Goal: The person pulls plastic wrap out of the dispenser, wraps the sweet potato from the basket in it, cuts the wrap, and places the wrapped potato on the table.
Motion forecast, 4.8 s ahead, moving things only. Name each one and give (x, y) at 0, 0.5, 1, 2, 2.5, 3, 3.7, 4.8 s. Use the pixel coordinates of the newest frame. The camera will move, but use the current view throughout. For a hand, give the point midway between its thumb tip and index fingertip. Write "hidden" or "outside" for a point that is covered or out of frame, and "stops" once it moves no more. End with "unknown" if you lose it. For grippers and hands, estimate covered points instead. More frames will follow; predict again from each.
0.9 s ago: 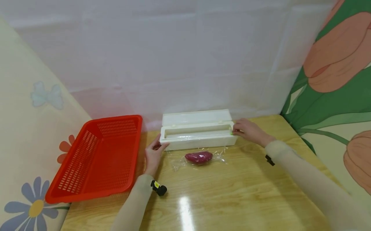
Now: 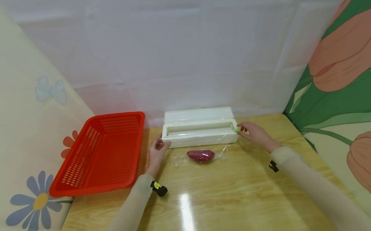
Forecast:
purple sweet potato: (201, 155) (201, 155) (201, 155) (201, 159) (203, 166) (207, 183) (208, 180) (207, 174)
sheet of clear plastic wrap: (201, 152) (201, 152) (201, 153) (201, 156) (201, 162) (206, 177) (207, 176) (206, 172)
left hand: (159, 138) (156, 138) (190, 155) (189, 159) (191, 166) (195, 183) (193, 180) (191, 174)
right hand: (232, 130) (220, 143) (204, 156) (201, 160) (205, 166) (211, 182) (215, 178) (210, 173)

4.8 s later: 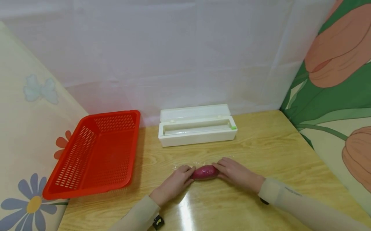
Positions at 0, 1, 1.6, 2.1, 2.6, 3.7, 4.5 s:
purple sweet potato: (205, 172) (203, 165) (202, 162) (201, 161) (201, 167) stops
sheet of clear plastic wrap: (203, 170) (203, 165) stops
left hand: (189, 173) (188, 168) (185, 165) (184, 165) (183, 169) (184, 166) (183, 163)
right hand: (208, 171) (205, 165) (204, 161) (203, 161) (203, 169) (205, 163) (209, 165)

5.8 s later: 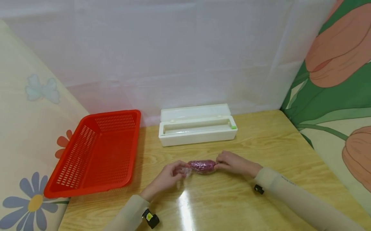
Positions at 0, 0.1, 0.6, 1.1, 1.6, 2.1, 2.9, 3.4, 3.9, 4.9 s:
left hand: (181, 170) (181, 171) (187, 170) (189, 169) (191, 170) (193, 169) (193, 171) (194, 171) (193, 170) (193, 168)
right hand: (209, 169) (210, 169) (210, 171) (210, 170) (208, 168) (209, 168) (209, 169) (212, 168) (208, 160) (200, 166)

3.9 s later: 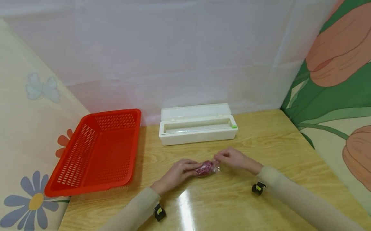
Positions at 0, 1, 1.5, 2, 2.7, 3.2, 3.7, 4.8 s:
sheet of clear plastic wrap: (206, 168) (202, 169) (200, 168) (200, 168) (199, 168) (198, 167) (199, 167) (203, 162)
left hand: (193, 169) (193, 167) (193, 166) (193, 166) (193, 166) (191, 164) (187, 166) (182, 159)
right hand: (208, 159) (201, 165) (197, 164) (196, 165) (195, 165) (197, 162) (198, 166) (202, 163)

